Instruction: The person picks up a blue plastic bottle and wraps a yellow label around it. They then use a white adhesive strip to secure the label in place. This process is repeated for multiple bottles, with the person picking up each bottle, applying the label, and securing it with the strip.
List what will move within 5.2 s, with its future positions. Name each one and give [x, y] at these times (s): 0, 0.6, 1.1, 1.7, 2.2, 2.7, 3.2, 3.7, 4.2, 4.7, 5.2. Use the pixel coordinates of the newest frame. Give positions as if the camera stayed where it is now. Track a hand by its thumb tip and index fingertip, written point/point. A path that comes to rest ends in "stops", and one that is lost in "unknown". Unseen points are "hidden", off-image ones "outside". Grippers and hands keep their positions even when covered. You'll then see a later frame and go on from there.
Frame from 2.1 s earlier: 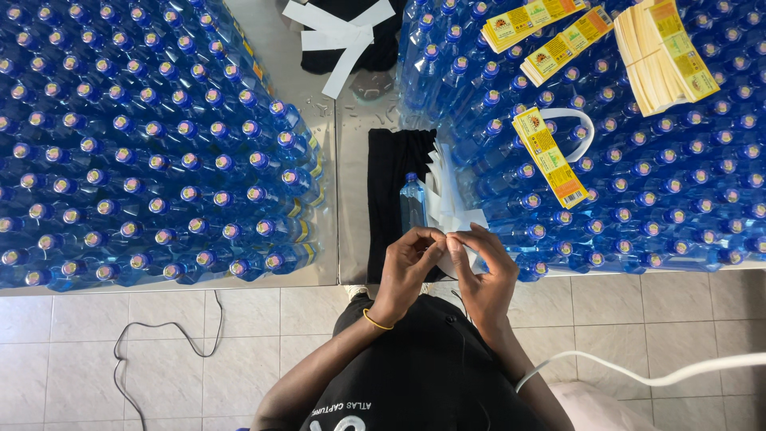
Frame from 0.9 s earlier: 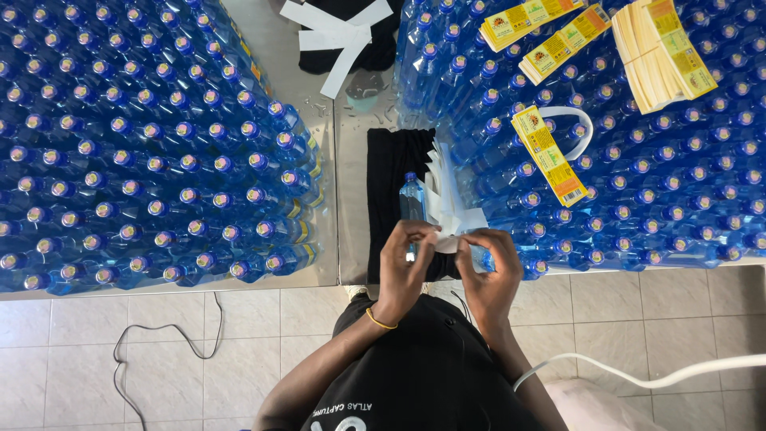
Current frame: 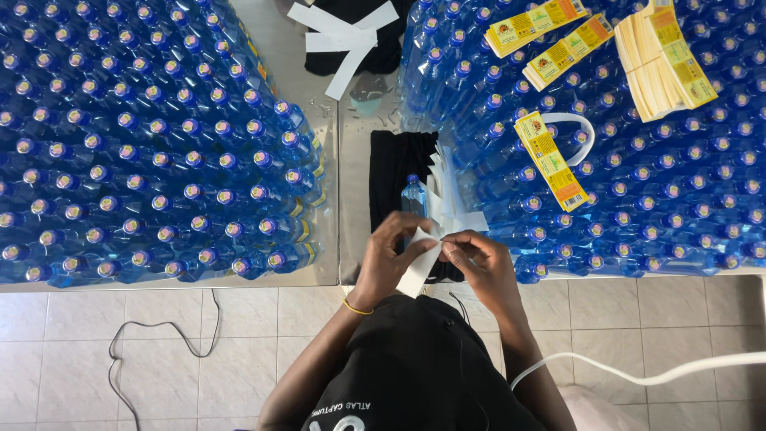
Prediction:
yellow label: [418, 265] [441, 261] [451, 235] [441, 263] [435, 265] [460, 245] [490, 266] [497, 249] [399, 236] [404, 244] [416, 245]
white backing strip: hidden hidden hidden hidden hidden [431, 237] [434, 214] [451, 190] stops
left hand: [435, 243]/[431, 223] [439, 251]/[441, 235] [438, 246]/[449, 229] [440, 250]/[444, 235] [433, 235]/[438, 239] [406, 225]/[426, 235] [426, 199]/[425, 207] [448, 197]/[439, 188] [385, 233]/[395, 235] [395, 246]/[397, 247] [406, 246]/[405, 256]
right hand: [445, 246]/[438, 243] [448, 239]/[442, 239] [449, 242]/[444, 239] [452, 243]/[445, 242] [444, 248]/[441, 245] [478, 254]/[473, 259] [504, 289]/[500, 287] [505, 278]/[499, 270] [408, 286]/[407, 286] [443, 280]/[431, 263] [432, 241]/[437, 241]

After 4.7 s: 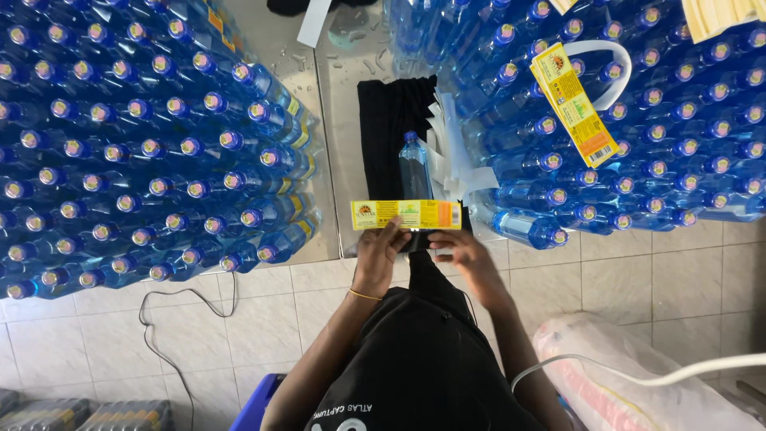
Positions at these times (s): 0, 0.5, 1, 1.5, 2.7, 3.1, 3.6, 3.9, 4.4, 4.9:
blue plastic bottle: [415, 177] [415, 177] [415, 177] [415, 177] [414, 178] [410, 183] [378, 199] [393, 204] [426, 188] [357, 210]
yellow label: [407, 214] [420, 209] [420, 212] [421, 210] [417, 210] [422, 213] [418, 215] [418, 236] [388, 212] hidden
left hand: [397, 217]/[399, 217] [409, 212]/[409, 222] [412, 213]/[406, 223] [413, 211]/[407, 223] [409, 213]/[404, 223] [395, 225]/[396, 223] [393, 201]/[359, 182] [417, 223]/[374, 184] [407, 250]/[381, 218] [369, 244]/[322, 210]
right hand: [452, 253]/[438, 231] [438, 205]/[443, 202] [438, 209]/[441, 208] [439, 209]/[441, 208] [429, 213]/[442, 203] [418, 227]/[444, 213] [412, 242]/[431, 211] [392, 245]/[410, 195] [382, 229]/[399, 194] [347, 229]/[362, 191]

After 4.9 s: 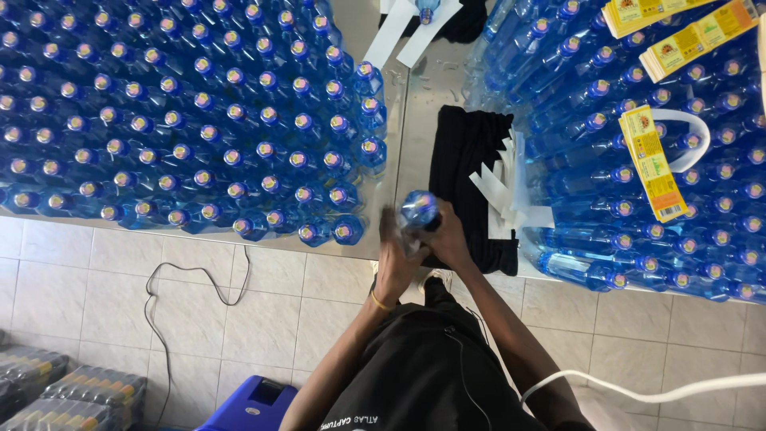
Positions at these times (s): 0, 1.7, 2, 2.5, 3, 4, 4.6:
blue plastic bottle: [419, 218] [382, 189] stops
blue plastic bottle: hidden [573, 140] [504, 175] [471, 224] [514, 203] stops
yellow label: hidden hidden [659, 145] [657, 159] [542, 206] [547, 218] [532, 232]
left hand: [428, 250]/[392, 208] [571, 153]/[556, 117] [501, 158]/[473, 135] [487, 195]/[464, 182] [517, 184]/[514, 167] [517, 223]/[520, 221] [526, 233]/[529, 231]

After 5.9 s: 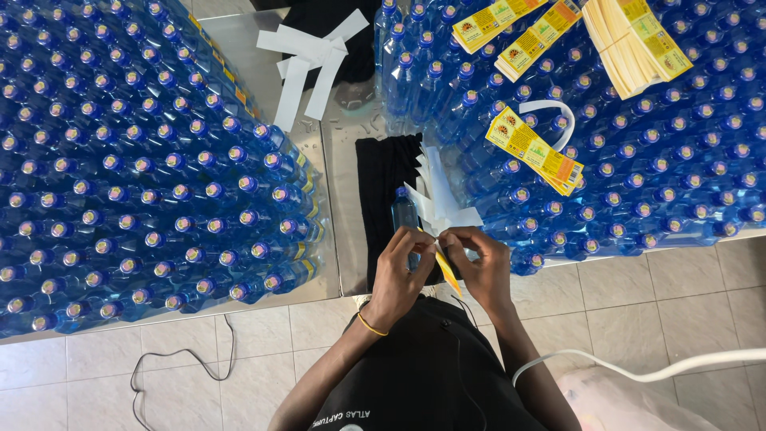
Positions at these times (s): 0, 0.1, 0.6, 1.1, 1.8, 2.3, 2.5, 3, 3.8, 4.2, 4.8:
yellow label: [446, 269] [437, 260] [421, 247] [418, 241] [434, 234] [421, 246] [433, 243] [424, 259] [435, 286] [450, 246] [492, 289]
white backing strip: hidden hidden hidden hidden hidden hidden hidden hidden [422, 256] [403, 236] [446, 180]
left hand: [435, 245]/[436, 243] [435, 246]/[434, 242] [433, 245]/[434, 243] [433, 245]/[433, 243] [420, 237]/[423, 236] [406, 229]/[410, 230] [419, 235]/[420, 232] [418, 258]/[423, 239] [410, 251]/[411, 248] [380, 225]/[402, 216] [441, 164]/[415, 159]
right hand: [450, 237]/[441, 235] [449, 239]/[438, 234] [440, 241]/[434, 235] [440, 244]/[433, 236] [448, 238]/[441, 238] [441, 257]/[436, 255] [457, 244]/[455, 232] [449, 249]/[445, 247] [447, 255]/[435, 242] [476, 255]/[468, 241] [504, 303]/[499, 297]

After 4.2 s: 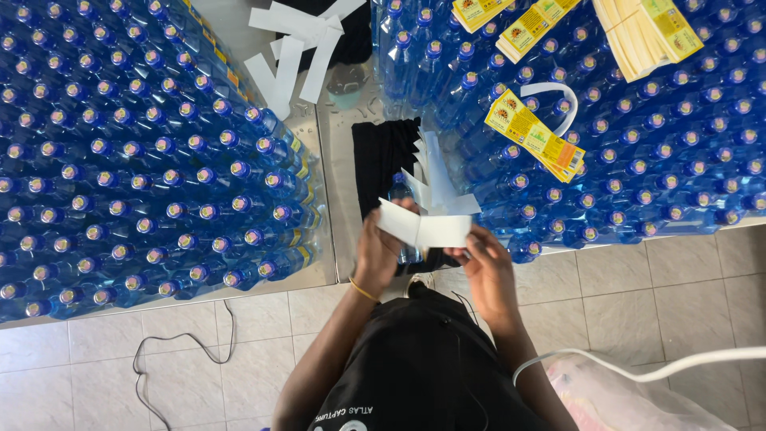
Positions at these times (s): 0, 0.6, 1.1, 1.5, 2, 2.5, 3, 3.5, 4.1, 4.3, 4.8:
blue plastic bottle: [403, 201] [403, 201] [403, 201] [403, 201] [403, 201] [403, 201] [403, 201] [403, 201] [403, 201] [398, 205] [381, 223]
yellow label: [445, 231] [483, 275] [381, 258] [387, 262] [412, 244] [407, 249] [407, 246] [407, 246] [408, 246] [409, 244] [409, 263]
white backing strip: [399, 221] [443, 164] stops
left hand: [375, 210]/[398, 201] [438, 148]/[412, 143] [377, 242]/[374, 229] [384, 239]/[384, 232] [378, 255]/[375, 246] [395, 249]/[392, 255] [397, 247]/[395, 259] [397, 245]/[395, 256] [398, 245]/[394, 253] [402, 243]/[397, 251] [362, 259]/[363, 253]
right hand: [471, 241]/[464, 227] [499, 289]/[494, 283] [403, 303]/[393, 302] [420, 283]/[411, 270] [426, 240]/[428, 238] [421, 246]/[428, 245] [420, 242]/[426, 243] [421, 244]/[426, 243] [420, 245]/[428, 240] [413, 249]/[430, 236] [413, 279]/[432, 247]

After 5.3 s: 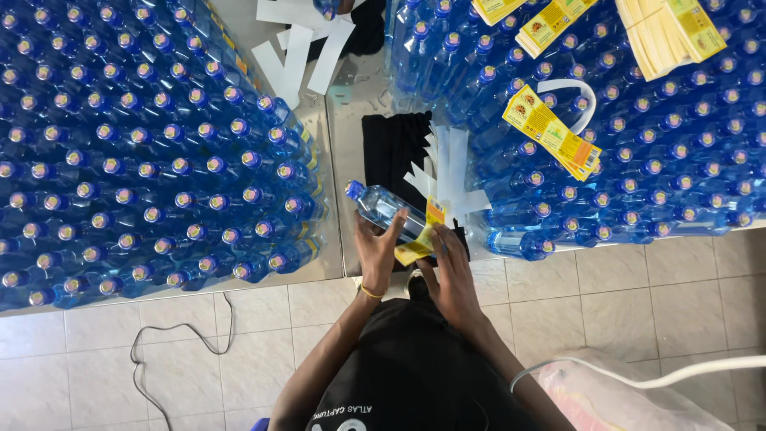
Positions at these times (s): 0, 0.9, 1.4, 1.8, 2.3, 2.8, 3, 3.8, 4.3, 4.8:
blue plastic bottle: [390, 212] [454, 187] [388, 215] [336, 155] [314, 132] stops
yellow label: [425, 235] [414, 205] [377, 239] [353, 195] [326, 147] stops
blue plastic bottle: hidden hidden hidden hidden hidden hidden hidden [397, 160] [414, 210] [413, 224]
yellow label: hidden hidden hidden hidden hidden [556, 126] [548, 123] [520, 223] [443, 217] [431, 205]
left hand: [407, 211]/[381, 207] [440, 249]/[417, 214] [393, 243]/[372, 209] [375, 250]/[337, 220] [338, 214]/[348, 179] [491, 211]/[498, 180] [473, 160]/[478, 135] [404, 148]/[370, 129] [414, 183]/[398, 175] [409, 195]/[410, 190]
right hand: [418, 260]/[431, 229] [419, 222]/[422, 184] [373, 245]/[378, 212] [329, 167]/[336, 139] [359, 206]/[371, 169] [510, 133]/[524, 111] [522, 126]/[523, 116] [536, 225]/[541, 220] [455, 202]/[459, 185] [433, 206]/[437, 186]

